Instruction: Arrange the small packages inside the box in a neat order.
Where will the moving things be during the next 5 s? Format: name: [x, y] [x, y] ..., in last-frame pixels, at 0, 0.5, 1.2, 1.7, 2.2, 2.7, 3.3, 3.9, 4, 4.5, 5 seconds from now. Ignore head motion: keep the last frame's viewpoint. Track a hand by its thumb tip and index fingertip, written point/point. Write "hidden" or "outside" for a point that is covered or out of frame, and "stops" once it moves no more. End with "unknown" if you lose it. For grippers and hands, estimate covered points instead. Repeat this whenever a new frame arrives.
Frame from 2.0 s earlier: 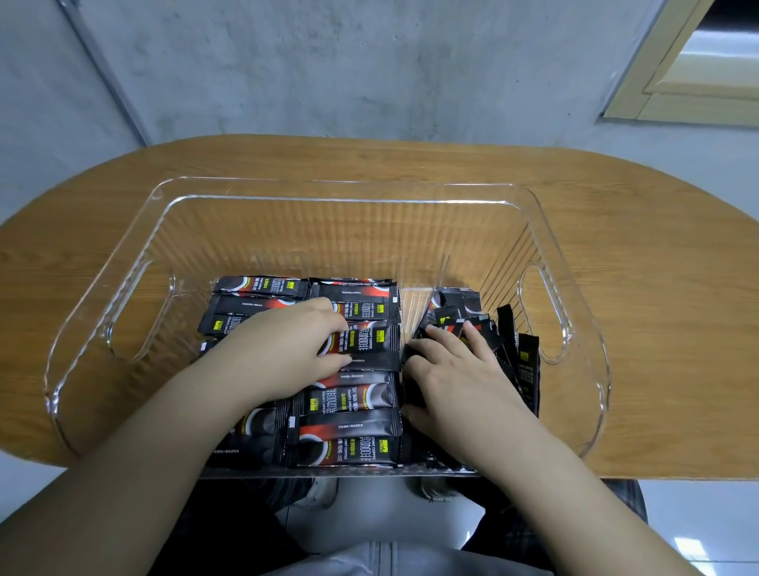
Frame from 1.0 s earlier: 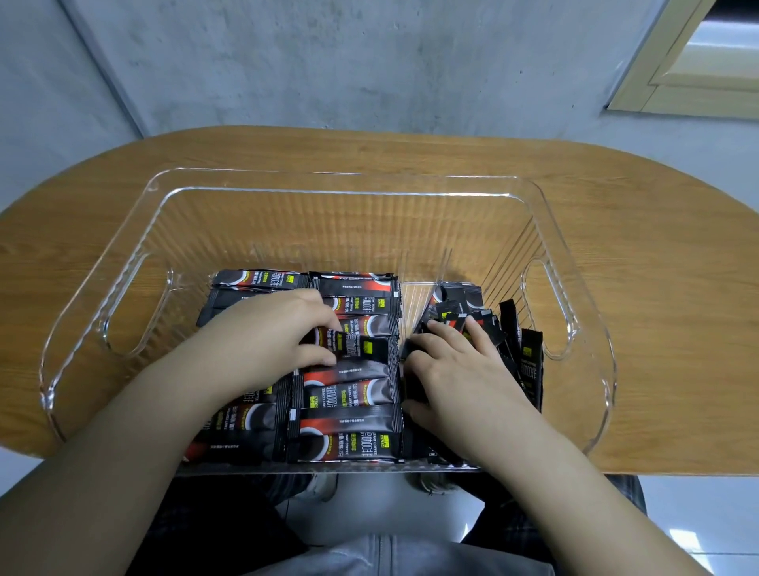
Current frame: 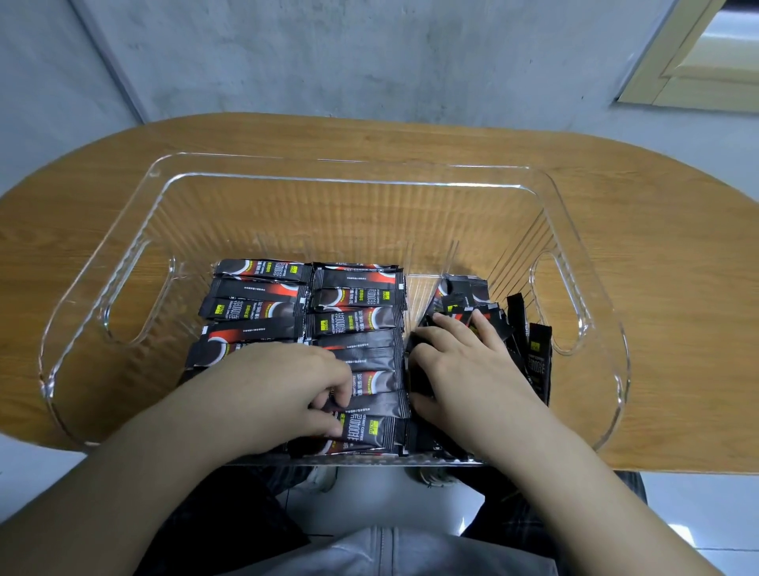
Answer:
black coffee stick packet with yellow label: [350, 426] [348, 421] [352, 425] [357, 316] [357, 306] [358, 294] stops
black and red coffee stick packet: [358, 354] [358, 354] [358, 354] [358, 354] [358, 354] [358, 354] [355, 355] [357, 356] [356, 356] [357, 356] [356, 321]
left hand: [354, 425]/[348, 401] [359, 445]/[355, 411] [345, 426]/[333, 416] [348, 299]/[339, 315] [356, 289]/[342, 303] [365, 271]/[351, 280] [358, 357]/[360, 340] [358, 362]/[348, 355] [357, 357]/[349, 355] [355, 366]/[348, 358] [351, 314]/[345, 317]
right hand: [411, 402]/[421, 367] [417, 405]/[424, 374] [402, 385]/[400, 340] [414, 407]/[420, 368] [415, 418]/[424, 376] [416, 421]/[424, 381] [412, 409]/[419, 367] stops

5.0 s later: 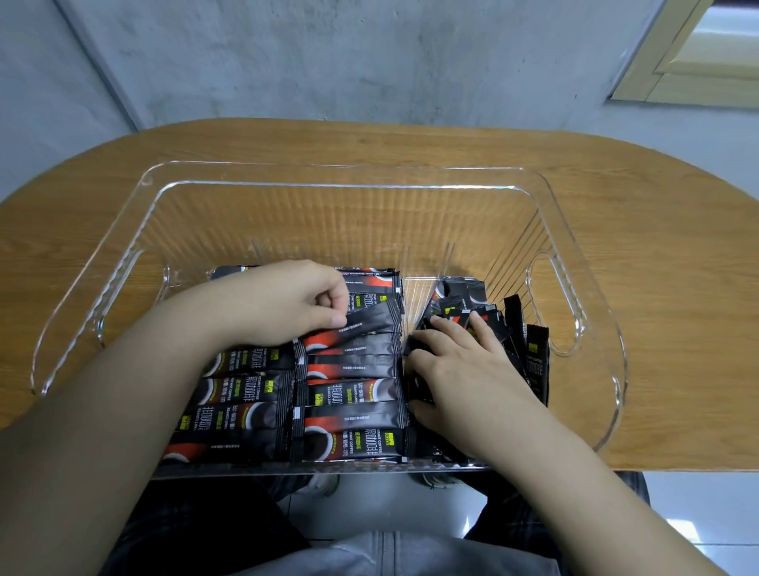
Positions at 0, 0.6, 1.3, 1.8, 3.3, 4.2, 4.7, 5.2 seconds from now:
black and red coffee stick packet: [352, 327] [358, 341] stops
left hand: [347, 319]/[342, 323] [362, 334]/[364, 332] [373, 330]/[397, 302] [375, 356]/[406, 309] [354, 378]/[388, 313] [359, 374]/[388, 321] [378, 450]/[407, 356] [372, 458]/[404, 376]
right hand: [412, 415]/[415, 371] [413, 416]/[414, 377] [409, 385]/[407, 353] [402, 386]/[399, 360] [450, 434]/[424, 390] [536, 459]/[418, 384] [528, 451]/[420, 383] [500, 408]/[436, 377]

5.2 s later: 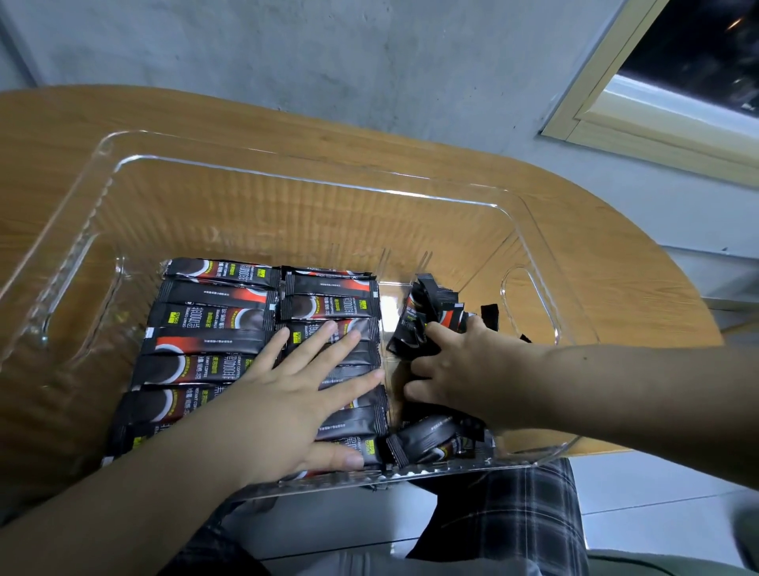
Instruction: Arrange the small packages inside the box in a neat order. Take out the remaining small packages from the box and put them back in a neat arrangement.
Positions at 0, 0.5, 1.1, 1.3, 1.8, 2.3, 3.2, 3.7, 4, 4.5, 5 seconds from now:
large bunch of black coffee stick packets: [440, 374] [456, 383] [456, 386] [454, 379] [457, 354] [465, 332] [470, 354] [464, 361] stops
left hand: [369, 466]/[396, 381] [383, 478]/[409, 387] [382, 475]/[410, 389] [380, 471]/[409, 383] [381, 459]/[404, 377] [381, 450]/[409, 382] [467, 377]/[473, 305] [464, 384]/[444, 306] [495, 407]/[433, 307] [458, 409]/[441, 309] [466, 423]/[442, 317]
right hand: [473, 408]/[412, 381] [503, 459]/[429, 405] [469, 410]/[433, 406] [466, 396]/[430, 395] [465, 385]/[440, 373] [476, 358]/[476, 335] [472, 375]/[430, 346] [475, 403]/[428, 360] [477, 408]/[419, 364] [483, 414]/[422, 361] [486, 435]/[424, 355]

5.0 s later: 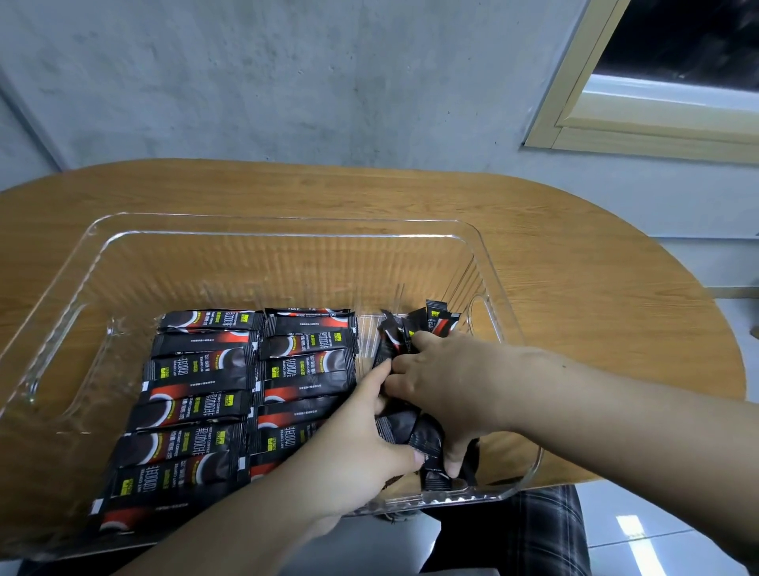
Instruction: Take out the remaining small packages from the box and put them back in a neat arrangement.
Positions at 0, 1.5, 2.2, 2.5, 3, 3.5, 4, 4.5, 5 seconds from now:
large bunch of black coffee stick packets: [422, 392] [422, 332] [392, 280] [401, 271] [409, 228] [421, 219] [424, 216] [446, 203] [437, 192]
small bunch of black coffee stick packets: [426, 467] [426, 467] [426, 467] [426, 467] [426, 467] [433, 418] [418, 405] [431, 359] [258, 118]
left hand: [421, 460]/[398, 352] [358, 420]/[373, 424] [329, 403]/[330, 364] [397, 367]/[344, 268] [357, 397]/[422, 320] [390, 399]/[437, 370] [392, 386]/[427, 390] [418, 352]/[449, 362] [316, 242]/[318, 234]
right hand: [445, 471]/[389, 389] [416, 380]/[432, 338] [361, 320]/[368, 288] [369, 306]/[365, 275] [377, 254]/[376, 239] [386, 242]/[390, 233] [387, 239]/[389, 229] [397, 222]/[405, 212] [398, 187]/[403, 187]

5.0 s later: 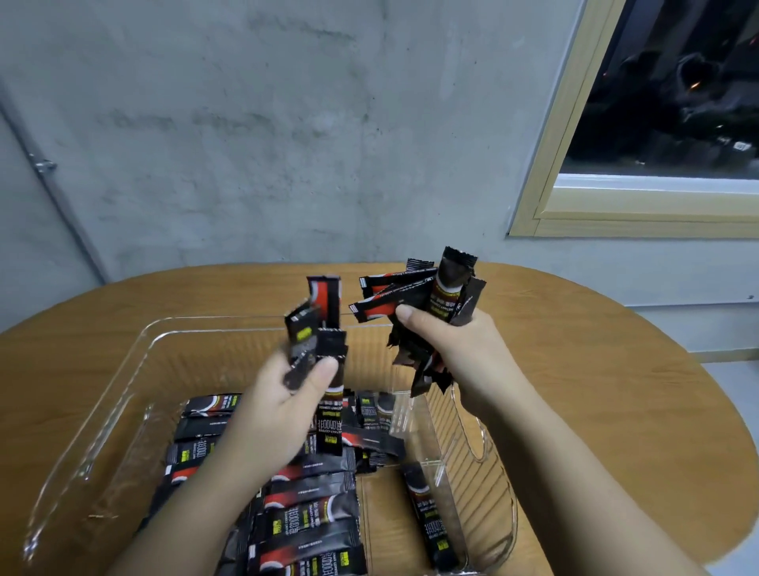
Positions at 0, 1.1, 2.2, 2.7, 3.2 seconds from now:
large bunch of black coffee stick packets: [429, 311] [435, 411] [415, 422] [429, 434] [430, 444]
small bunch of black coffee stick packets: [318, 362] [359, 473] [366, 448] [410, 464] [416, 465]
left hand: [332, 358]/[334, 351] [409, 401]/[414, 392] [394, 403]/[400, 407] unknown
right hand: [397, 309]/[402, 308] [406, 404]/[394, 394] [388, 418]/[404, 424] [415, 403]/[419, 388] [418, 419]/[419, 397]

